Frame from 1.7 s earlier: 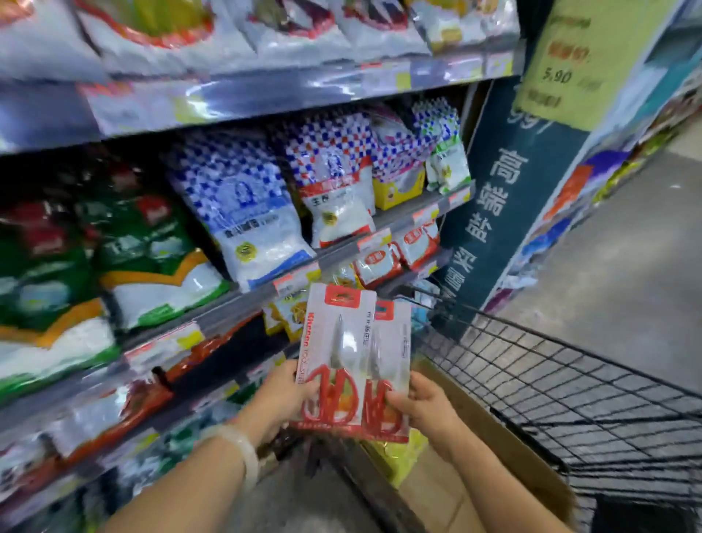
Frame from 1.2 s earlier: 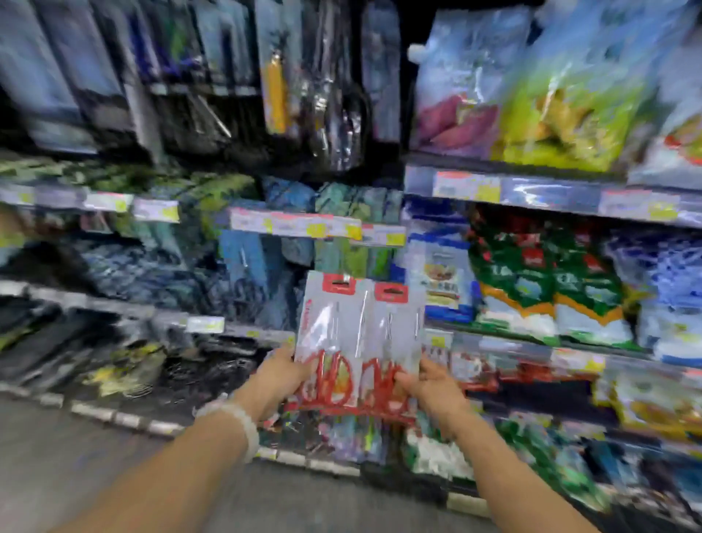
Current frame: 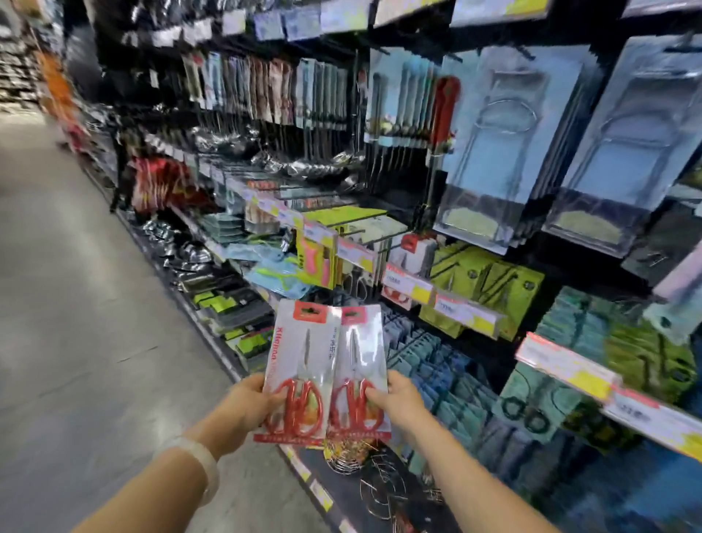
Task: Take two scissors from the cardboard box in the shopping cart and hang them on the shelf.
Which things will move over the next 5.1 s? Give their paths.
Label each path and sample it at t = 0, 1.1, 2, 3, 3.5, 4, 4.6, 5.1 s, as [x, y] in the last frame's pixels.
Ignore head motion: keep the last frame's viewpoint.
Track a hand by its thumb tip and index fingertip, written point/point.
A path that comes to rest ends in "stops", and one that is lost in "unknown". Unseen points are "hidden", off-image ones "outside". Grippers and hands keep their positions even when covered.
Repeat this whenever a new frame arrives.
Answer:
red-handled scissors on white card: [299, 374] [310, 306] [303, 303] [348, 295] [360, 294] [360, 294] hidden hidden
red-handled scissors on white card: [358, 371] [359, 310] [374, 310] [376, 242] hidden hidden hidden hidden
left hand: [290, 392]/[291, 390] [293, 309]/[300, 309] [289, 305]/[294, 303] [331, 297]/[333, 295] [341, 311]/[334, 302] [421, 413]/[447, 394] outside unknown
right hand: [365, 390]/[365, 383] [350, 313]/[354, 312] [372, 303]/[387, 317] [351, 302]/[348, 306] [365, 313]/[385, 317] [452, 467]/[485, 462] unknown

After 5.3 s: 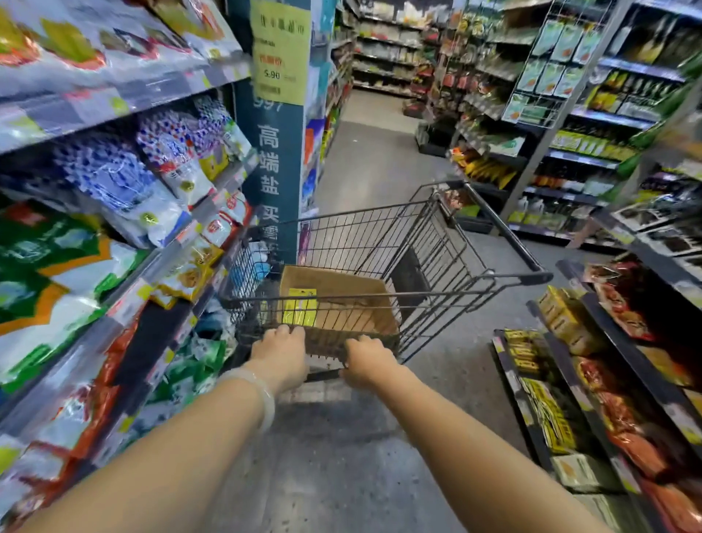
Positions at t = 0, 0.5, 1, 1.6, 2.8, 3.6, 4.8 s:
gold scissors on green card: [299, 307] [299, 307] [299, 307] [305, 305] [273, 288] [161, 323] hidden
gold scissors on green card: hidden hidden hidden hidden [304, 279] [205, 267] hidden
left hand: [303, 361]/[297, 335] [276, 278]/[266, 263] [282, 282]/[276, 280] [291, 294]/[280, 290] [267, 287]/[253, 294] [167, 330]/[157, 342] unknown
right hand: [344, 369]/[350, 351] [320, 274]/[326, 271] [309, 300]/[311, 301] [311, 310]/[316, 309] [311, 309]/[316, 303] [216, 297]/[203, 294] unknown

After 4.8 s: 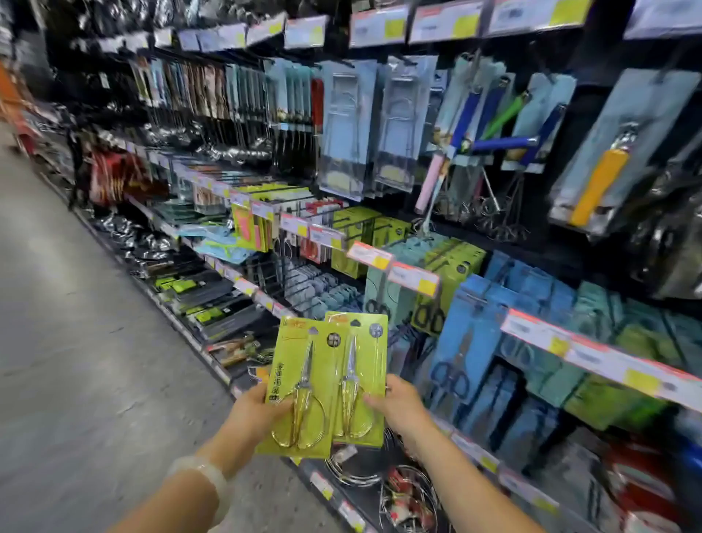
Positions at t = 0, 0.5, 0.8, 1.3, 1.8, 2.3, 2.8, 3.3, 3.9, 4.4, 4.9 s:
gold scissors on green card: [303, 387] [293, 322] [282, 291] [287, 283] [291, 291] [285, 286] [305, 289] [324, 271] [342, 249] [342, 249] hidden
gold scissors on green card: [355, 378] [326, 316] [306, 284] [311, 267] [315, 266] [334, 261] [344, 225] [344, 225] hidden hidden hidden
left hand: [294, 404]/[293, 397] [285, 328]/[283, 330] [276, 292]/[277, 295] [278, 286]/[280, 283] [279, 291]/[286, 291] [276, 288]/[281, 288] [293, 290]/[296, 289] [310, 268]/[311, 267] [316, 305]/[312, 297] [384, 394]/[410, 379] outside
right hand: [364, 399]/[362, 386] [332, 330]/[334, 330] [315, 306]/[316, 301] [319, 282]/[328, 284] [324, 285]/[328, 285] [340, 272]/[360, 283] [302, 300]/[309, 300] [326, 283]/[327, 279] [332, 311]/[354, 313] [406, 417]/[439, 409] outside

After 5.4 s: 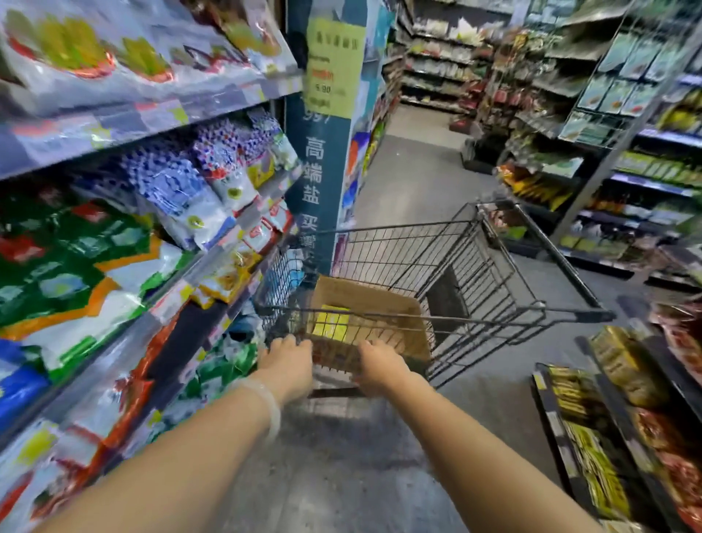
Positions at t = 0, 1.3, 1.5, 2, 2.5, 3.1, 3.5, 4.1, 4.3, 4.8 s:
gold scissors on green card: [331, 322] [331, 322] [333, 322] [335, 274] [302, 296] [305, 277] [262, 268] outside hidden hidden
gold scissors on green card: hidden hidden hidden [337, 300] [331, 329] [339, 284] [293, 249] outside hidden hidden
left hand: [307, 371]/[303, 346] [321, 304]/[313, 296] [323, 306]/[315, 299] [336, 284]/[322, 282] [298, 303]/[287, 302] [301, 286]/[288, 286] [263, 274]/[261, 282] outside unknown
right hand: [354, 371]/[362, 353] [329, 327]/[341, 328] [333, 330]/[342, 333] [342, 287]/[347, 282] [329, 333]/[337, 338] [350, 301]/[348, 297] [301, 270]/[298, 267] outside unknown

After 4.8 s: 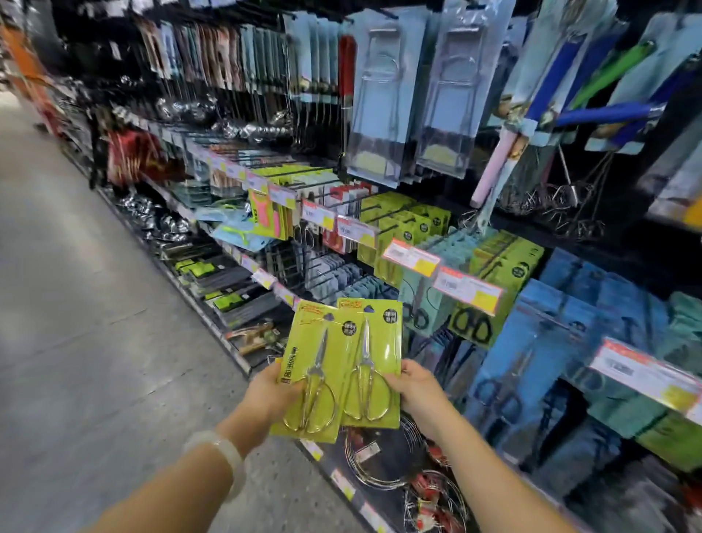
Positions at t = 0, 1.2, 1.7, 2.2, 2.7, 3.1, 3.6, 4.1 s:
gold scissors on green card: [317, 371] [315, 294] [331, 302] [355, 274] [362, 280] [382, 243] [382, 243] hidden
gold scissors on green card: [370, 363] [338, 256] [353, 209] [353, 209] hidden hidden hidden hidden
left hand: [313, 382]/[309, 375] [298, 296]/[305, 292] [316, 306]/[322, 299] [338, 272]/[340, 269] [343, 279]/[344, 271] [365, 347]/[381, 321] outside unknown
right hand: [382, 378]/[379, 372] [363, 288]/[363, 286] [335, 297]/[334, 309] [359, 280]/[355, 279] [367, 283]/[366, 284] [387, 361]/[412, 357] outside unknown

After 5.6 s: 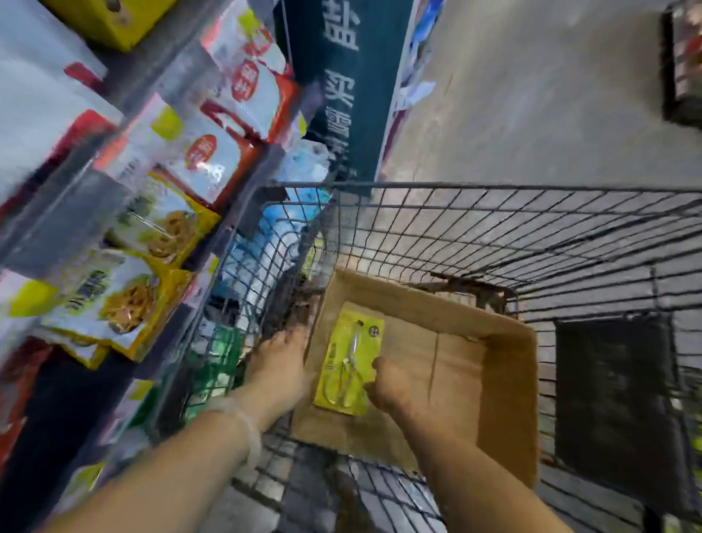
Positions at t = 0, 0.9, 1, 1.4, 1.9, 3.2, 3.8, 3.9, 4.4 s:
gold scissors on green card: [349, 360] [370, 338] [358, 323] [314, 336] [306, 333] hidden hidden hidden hidden
gold scissors on green card: hidden hidden [353, 393] [359, 362] [367, 361] hidden hidden hidden hidden
left hand: [312, 368]/[301, 325] [347, 363]/[322, 313] [349, 351]/[323, 311] [297, 350]/[287, 332] [289, 353]/[279, 336] unknown
right hand: [367, 382]/[373, 367] [377, 359]/[379, 347] [366, 349]/[371, 336] [355, 373]/[369, 365] [373, 370]/[380, 364] unknown

